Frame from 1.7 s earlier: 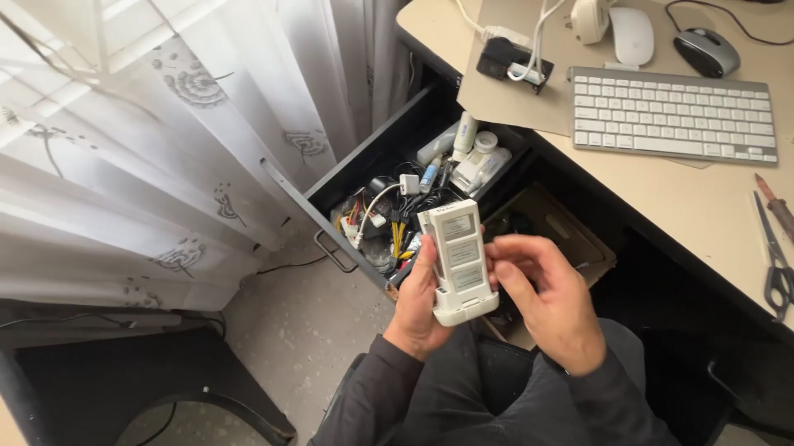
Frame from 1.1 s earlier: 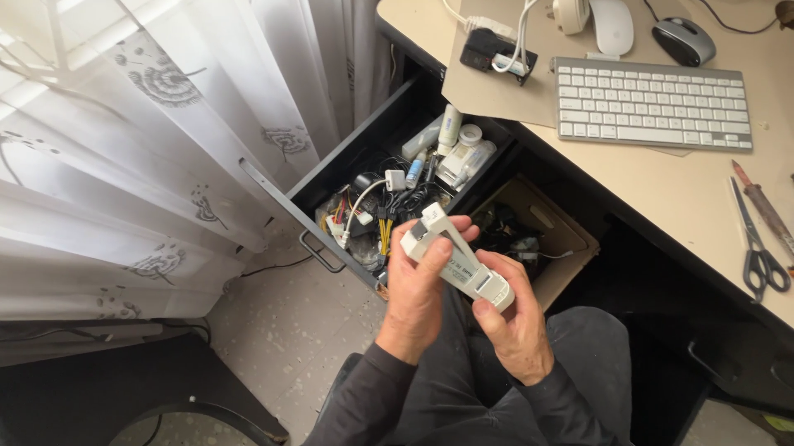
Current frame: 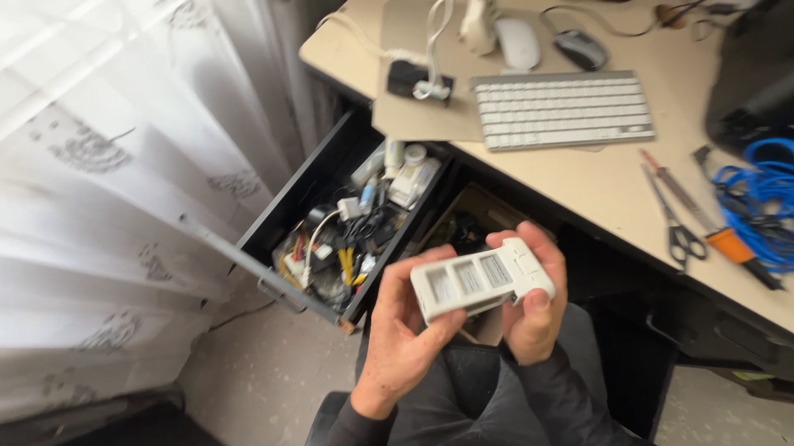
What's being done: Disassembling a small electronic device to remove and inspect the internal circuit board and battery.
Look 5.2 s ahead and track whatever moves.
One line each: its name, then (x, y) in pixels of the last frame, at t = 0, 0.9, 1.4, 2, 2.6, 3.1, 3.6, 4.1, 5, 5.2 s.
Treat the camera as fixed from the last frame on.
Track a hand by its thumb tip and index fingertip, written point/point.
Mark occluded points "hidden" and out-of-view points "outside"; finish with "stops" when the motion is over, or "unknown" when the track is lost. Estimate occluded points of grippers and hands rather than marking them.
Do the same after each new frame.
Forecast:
white plastic battery pack: (469, 281) (500, 328) (493, 302) (494, 300) (520, 321) (517, 315) (519, 316) (513, 308) (508, 311) (502, 315)
white plastic end cap: (527, 273) (510, 275) (504, 246) (499, 243) (533, 263) (543, 272) (551, 281) (559, 279) (543, 283) (541, 294)
left hand: (460, 311)/(438, 261) (508, 342)/(484, 332) (486, 312)/(477, 277) (469, 311)/(478, 279) (497, 336)/(504, 296) (516, 342)/(519, 312) (512, 339)/(517, 321) (517, 335)/(517, 326) (513, 336)/(483, 294) (507, 348)/(479, 301)
right hand: (536, 294)/(524, 231) (531, 286)/(499, 258) (528, 271)/(503, 227) (525, 312)/(515, 245) (551, 351)/(550, 260) (529, 309)/(479, 296) (536, 322)/(511, 262) (556, 298)/(537, 249) (551, 322)/(526, 249) (542, 345)/(529, 253)

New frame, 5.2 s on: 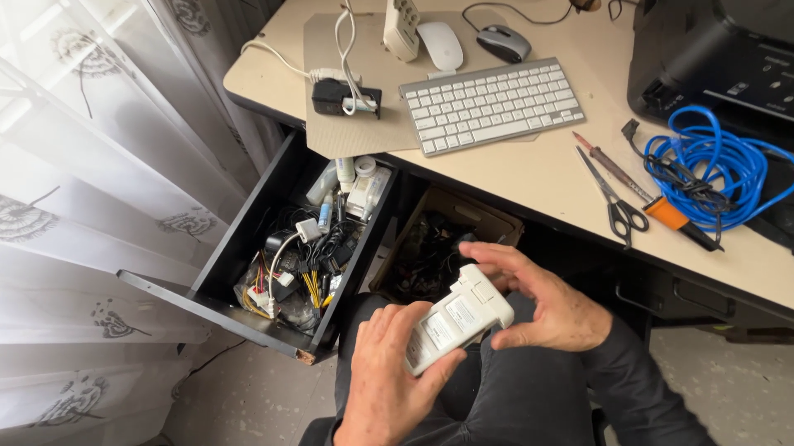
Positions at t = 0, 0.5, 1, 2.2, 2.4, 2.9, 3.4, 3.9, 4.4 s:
white plastic battery pack: (453, 322) (417, 307) (380, 283) (377, 298) (384, 296) (395, 305) (391, 301) (395, 299) (398, 313)
white plastic end cap: (488, 295) (473, 319) (404, 332) (404, 348) (412, 346) (423, 350) (424, 345) (439, 333) (458, 324)
left hand: (463, 355)/(430, 310) (384, 306)/(363, 267) (351, 265)/(372, 234) (346, 305)/(375, 227) (341, 317)/(369, 228) (362, 335)/(388, 237) (352, 325)/(381, 223) (385, 309)/(385, 240) (409, 355)/(395, 274)
right hand: (494, 347)/(472, 255) (473, 333)/(466, 291) (412, 341)/(418, 308) (427, 348)/(447, 331) (436, 354)/(426, 304) (433, 349)/(410, 303) (433, 348)/(418, 327) (433, 349)/(429, 309) (436, 357)/(449, 299)

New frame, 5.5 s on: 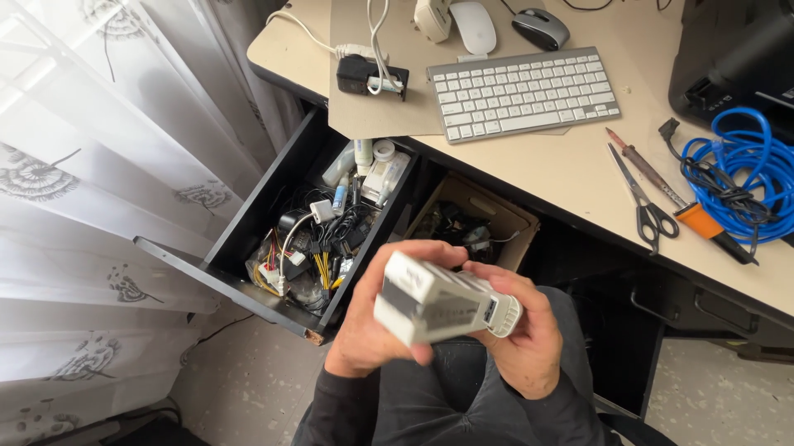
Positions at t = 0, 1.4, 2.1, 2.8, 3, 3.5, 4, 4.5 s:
white plastic battery pack: (438, 301) (404, 295) (402, 293) (389, 289) (390, 289) (371, 302) (382, 298) (423, 277)
white plastic end cap: (502, 315) (436, 343) (435, 342) (429, 337) (433, 329) (414, 343) (434, 322) (462, 228)
black-handled scissors: (644, 203) (644, 203) (644, 203) (644, 203) (644, 203) (649, 230) (475, 366) (509, 256)
left hand: (422, 359)/(437, 250) (328, 285)/(394, 251) (323, 271)/(397, 248) (311, 260)/(392, 249) (311, 263)/(399, 257) (293, 301)/(360, 259) (328, 334)/(362, 262) (320, 291)/(407, 243)
right hand: (469, 331)/(493, 283) (460, 330)/(429, 321) (448, 330)/(419, 314) (616, 230)/(618, 217) (592, 251)/(630, 209) (637, 250)/(650, 215) (489, 342)/(451, 318) (481, 250)/(463, 211)

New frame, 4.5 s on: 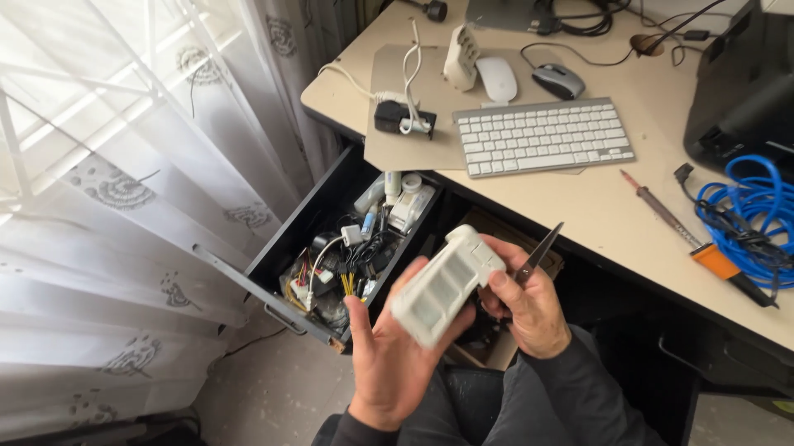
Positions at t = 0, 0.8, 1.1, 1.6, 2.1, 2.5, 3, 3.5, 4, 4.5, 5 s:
white plastic battery pack: (440, 294) (416, 337) (420, 342) (425, 347) (432, 361) (433, 356) (434, 358) (437, 361) (434, 354) (430, 353) (427, 351)
white plastic end cap: (478, 251) (402, 287) (405, 293) (410, 299) (428, 311) (423, 305) (425, 306) (429, 308) (422, 303) (418, 303) (413, 300)
black-handled scissors: (519, 278) (469, 317) (480, 324) (483, 326) (441, 327) (450, 330) (498, 313) (482, 315) (456, 356) (450, 362) (463, 352)
left hand: (350, 296)/(428, 261) (393, 309)/(416, 300) (396, 315)/(410, 284) (402, 316)/(417, 290) (421, 325)/(464, 331) (417, 319)/(442, 306) (408, 315)/(443, 314) (407, 314)/(441, 302) (399, 316)/(430, 299) (397, 314)/(432, 313) (419, 323)/(429, 307)
right hand: (495, 273)/(481, 239) (480, 332)/(462, 310) (493, 335)/(476, 307) (507, 348)/(498, 321) (516, 390)/(464, 323) (450, 341)/(453, 308) (498, 317)/(486, 306) (473, 332)/(461, 316) (446, 343)/(435, 326) (439, 335)/(427, 324) (445, 335)/(430, 316)

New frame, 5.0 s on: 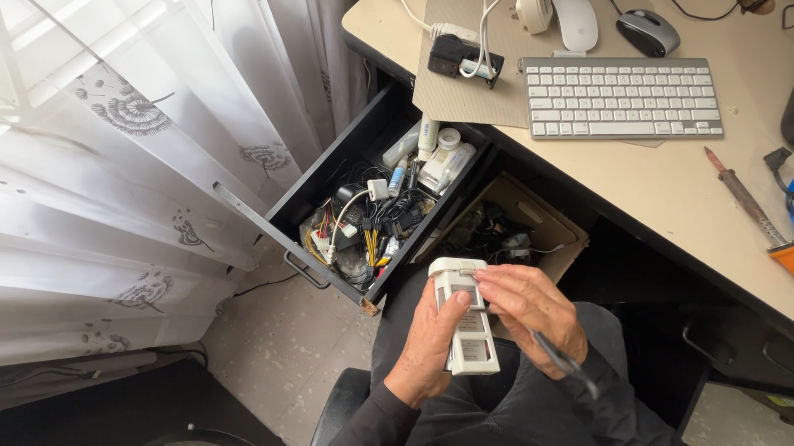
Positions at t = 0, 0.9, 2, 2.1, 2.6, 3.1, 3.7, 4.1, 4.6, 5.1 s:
white plastic battery pack: (468, 322) (465, 323) (473, 339) (473, 339) (480, 331) (483, 309) (466, 298) (464, 297) (465, 297) (478, 309)
white plastic end cap: (457, 266) (458, 269) (481, 277) (480, 278) (499, 259) (576, 216) (665, 176) (661, 172) stops
black-handled scissors: (536, 334) (531, 346) (518, 258) (518, 255) (529, 246) (633, 227) (717, 167) (716, 164) (538, 250) (526, 293)
left hand: (466, 292)/(470, 275) (464, 299)/(473, 274) (486, 318)/(478, 289) (479, 321)/(479, 291) (498, 343)/(488, 283) (501, 345)/(482, 276) (488, 327)/(461, 266) (489, 326)/(461, 264) (493, 325)/(457, 268) (487, 339)/(465, 272)
right hand: (495, 309)/(479, 286) (489, 319)/(481, 294) (511, 279)/(477, 273) (504, 277)/(476, 274) (531, 250)/(502, 278) (608, 227)/(595, 217) (692, 164)/(669, 184) (693, 158)/(682, 183) (499, 325)/(518, 270) (482, 344)/(488, 279)

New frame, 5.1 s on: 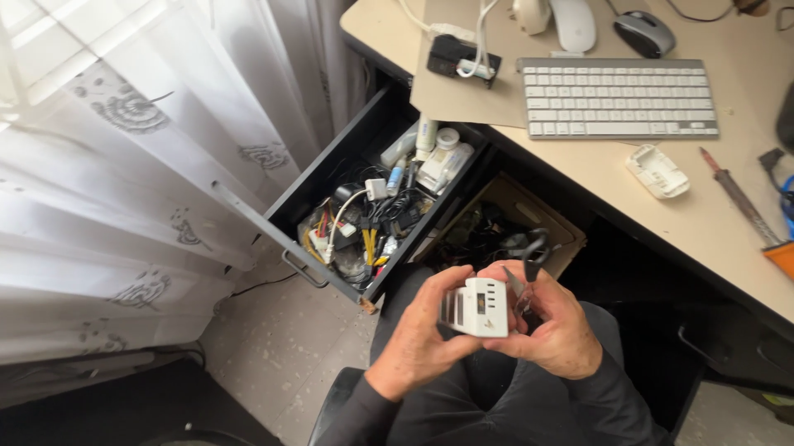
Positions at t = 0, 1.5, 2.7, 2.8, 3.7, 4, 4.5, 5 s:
white plastic battery pack: (479, 307) (490, 324) (476, 302) (476, 301) (474, 302) (472, 302) (478, 301) (455, 286)
black-handled scissors: (526, 291) (542, 300) (551, 351) (546, 358) (539, 361) (520, 374) (553, 340) (557, 278)
left hand: (488, 337)/(465, 270) (492, 333)/(481, 290) (481, 322)/(470, 282) (482, 321)/(470, 283) (474, 320)/(468, 284) (466, 316)/(461, 279) (493, 329)/(475, 286) (447, 286)/(459, 271)
right hand: (482, 342)/(489, 277) (490, 341)/(495, 285) (495, 337)/(499, 324) (490, 330)/(491, 322) (492, 330)/(493, 319) (491, 342)/(484, 330) (495, 336)/(503, 307) (520, 309)/(512, 269)

